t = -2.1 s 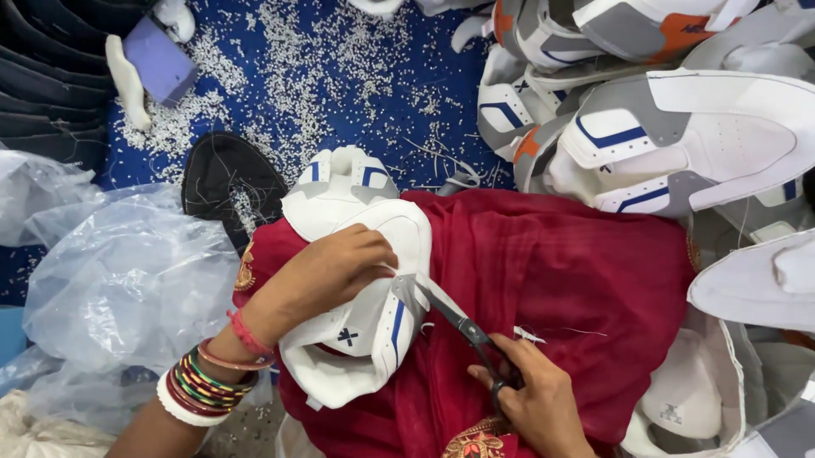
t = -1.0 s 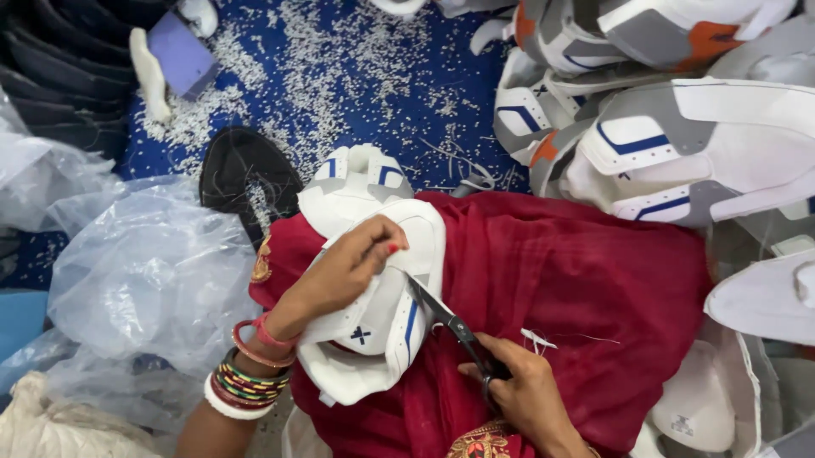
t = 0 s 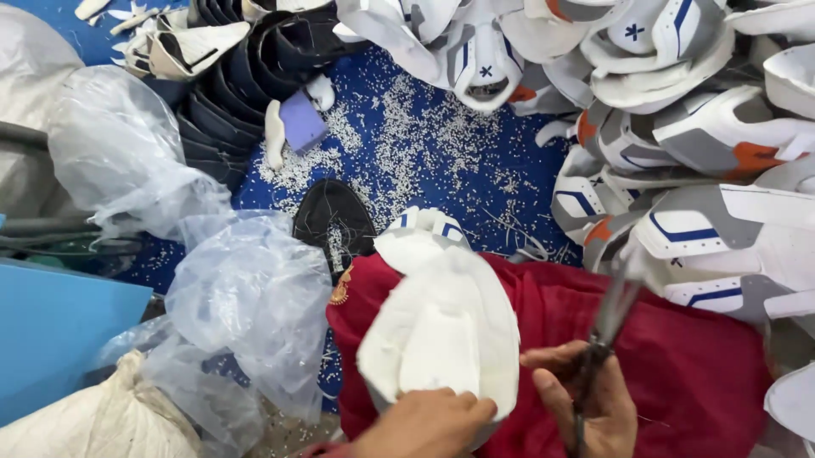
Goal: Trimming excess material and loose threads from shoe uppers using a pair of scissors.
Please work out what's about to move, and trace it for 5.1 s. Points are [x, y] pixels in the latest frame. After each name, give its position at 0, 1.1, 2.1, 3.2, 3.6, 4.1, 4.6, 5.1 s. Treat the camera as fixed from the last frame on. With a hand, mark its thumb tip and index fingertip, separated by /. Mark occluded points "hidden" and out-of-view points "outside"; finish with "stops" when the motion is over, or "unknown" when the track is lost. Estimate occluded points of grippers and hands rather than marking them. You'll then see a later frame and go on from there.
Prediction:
black-handled scissors: [599, 346] [524, 390] [498, 368] [503, 381] [534, 377] [540, 377] [504, 405] [508, 415]
left hand: [469, 441]/[475, 406] [419, 314]/[432, 302] [413, 310]/[419, 304] [407, 273]/[402, 265] [385, 304]/[376, 271] [423, 386]/[437, 342] [419, 350]/[425, 330] [419, 375]/[430, 348]
right hand: [542, 371]/[557, 350] [554, 430]/[543, 382] [524, 399]/[519, 364] [512, 415]/[525, 382] [528, 414]/[548, 384] [529, 413]/[551, 384] [494, 457]/[508, 420] outside/[515, 431]

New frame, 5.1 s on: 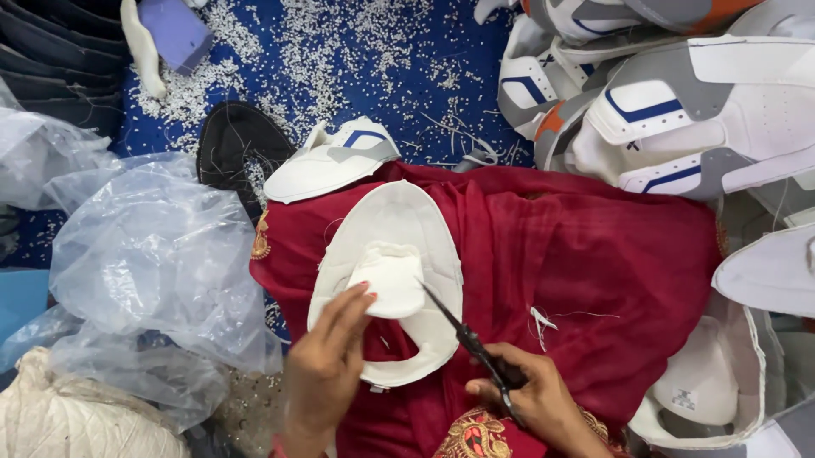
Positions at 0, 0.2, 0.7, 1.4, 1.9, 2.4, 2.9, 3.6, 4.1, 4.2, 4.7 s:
black-handled scissors: [470, 340] [495, 329] [458, 322] [479, 303] [565, 272] [536, 276] [554, 230] [560, 192] [597, 219] [638, 233] outside
white shoe upper with blue stripes: [386, 282] [386, 286] [387, 288] [390, 289] [310, 181] [386, 203] [366, 227] [432, 219] [507, 241] [687, 185] hidden
white shoe upper with blue stripes: [331, 162] [331, 162] [331, 162] [331, 162] [331, 162] [331, 162] [331, 162] [331, 162] [331, 162] [331, 162] [366, 165]
left hand: [367, 325]/[373, 296] [415, 353]/[409, 331] [414, 367]/[420, 351] [415, 402]/[416, 362] [263, 287]/[267, 252] [309, 254]/[322, 235] [365, 277]/[366, 251] [401, 307]/[393, 275] [347, 257]/[359, 250] [307, 219]/[316, 217] [376, 134]/[349, 115]
right hand: [471, 390]/[479, 353] [490, 377]/[499, 341] [478, 365]/[479, 309] [501, 346]/[494, 310] [535, 312]/[539, 293] [512, 318]/[516, 294] [514, 287]/[518, 252] [518, 251]/[517, 218] [555, 253]/[553, 216] [662, 264]/[654, 228] outside

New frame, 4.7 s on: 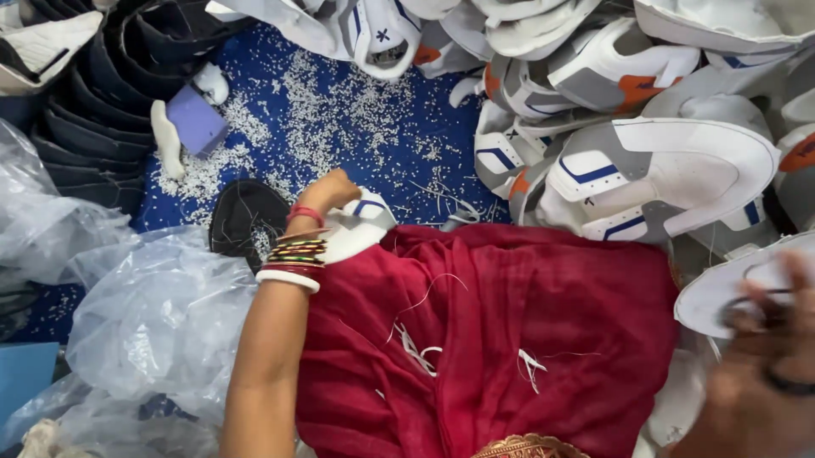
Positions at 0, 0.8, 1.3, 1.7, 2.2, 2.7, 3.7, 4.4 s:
black-handled scissors: [764, 318] [540, 304] [444, 342] [439, 339] [462, 342] [446, 336] [508, 385] [505, 421]
white shoe upper with blue stripes: [354, 223] [374, 337] [370, 335] [371, 336] [374, 334] [376, 336] [376, 329] [389, 330]
left hand: [362, 196]/[338, 181] [279, 259]/[275, 235] [345, 307]/[352, 293] [354, 302]/[361, 290] [358, 291]/[401, 279] [364, 291]/[381, 282] [432, 352]/[428, 347] [448, 358]/[448, 348]
right hand: [735, 298]/[741, 284] [542, 343]/[549, 300] [470, 372]/[460, 333] [489, 373]/[453, 323] [492, 378]/[477, 331] [476, 371]/[462, 332] [510, 428]/[520, 382] outside/[524, 416]

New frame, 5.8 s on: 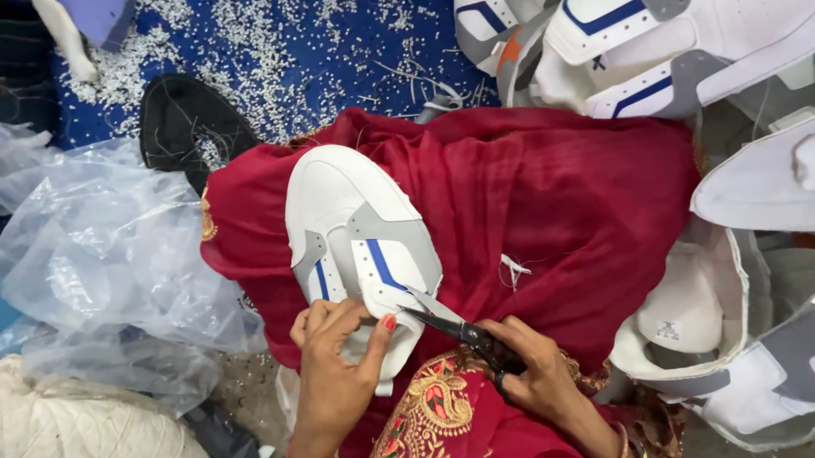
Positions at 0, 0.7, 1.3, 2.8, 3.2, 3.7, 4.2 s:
black-handled scissors: [469, 333] [414, 304] [435, 210] [502, 229] [385, 230] [438, 241] [381, 246]
white shoe upper with blue stripes: [362, 258] [354, 249] [318, 243] [280, 224] [289, 247] [305, 225] [287, 228]
left hand: [393, 324]/[383, 318] [385, 324]/[376, 312] [352, 344]/[270, 304] [268, 331]/[237, 302] [183, 303]/[197, 280] [346, 198]/[333, 180] [298, 177]/[297, 174]
right hand: [490, 369]/[484, 323] [460, 306]/[433, 279] [401, 299]/[411, 263] [459, 279]/[471, 246] [386, 272]/[388, 230] [431, 279]/[445, 240] [398, 277]/[404, 242]

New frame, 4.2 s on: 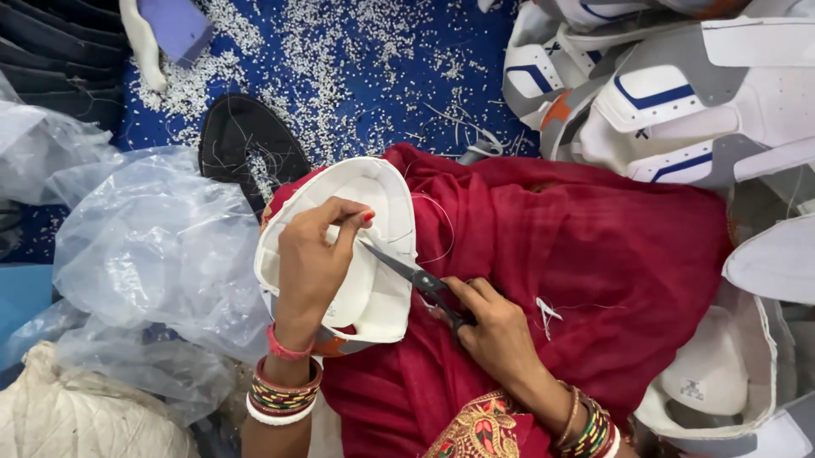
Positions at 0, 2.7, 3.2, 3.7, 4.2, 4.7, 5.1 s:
black-handled scissors: [425, 281] [414, 271] [437, 264] [753, 253] outside outside [635, 328]
white shoe upper with blue stripes: [339, 254] [350, 263] [341, 254] [491, 258] hidden hidden hidden
white shoe upper with blue stripes: [707, 104] [707, 104] [707, 104] [707, 104] [798, 100] [695, 132] [560, 163]
right hand: [439, 314]/[449, 280] [424, 295]/[429, 274] [438, 296]/[446, 270] [713, 324]/[735, 278] outside outside [625, 349]/[592, 343]

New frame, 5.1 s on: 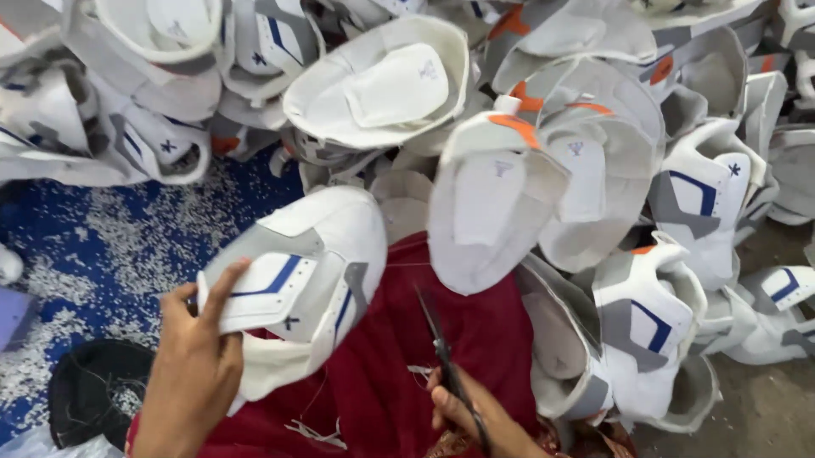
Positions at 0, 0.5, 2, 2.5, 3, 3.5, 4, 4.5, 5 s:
black-handled scissors: [443, 356] [416, 300] [345, 387] [334, 402] [291, 428] [318, 423] [338, 418] [305, 424] [309, 413]
white shoe upper with blue stripes: [295, 286] [258, 295] outside outside outside outside outside outside [240, 455]
left hand: [235, 326]/[243, 258] [208, 346]/[210, 273] outside [236, 409]/[226, 409] [193, 419]/[192, 417] [184, 400]/[163, 381] [234, 398]/[227, 398] [220, 409]/[215, 409] outside
right hand: [436, 379]/[430, 385] [394, 338]/[397, 327] [355, 427]/[356, 388] [350, 438]/[348, 397] [326, 445]/[309, 412] [339, 454]/[334, 413] [358, 449]/[355, 405] [337, 445]/[322, 411] outside/[316, 420]

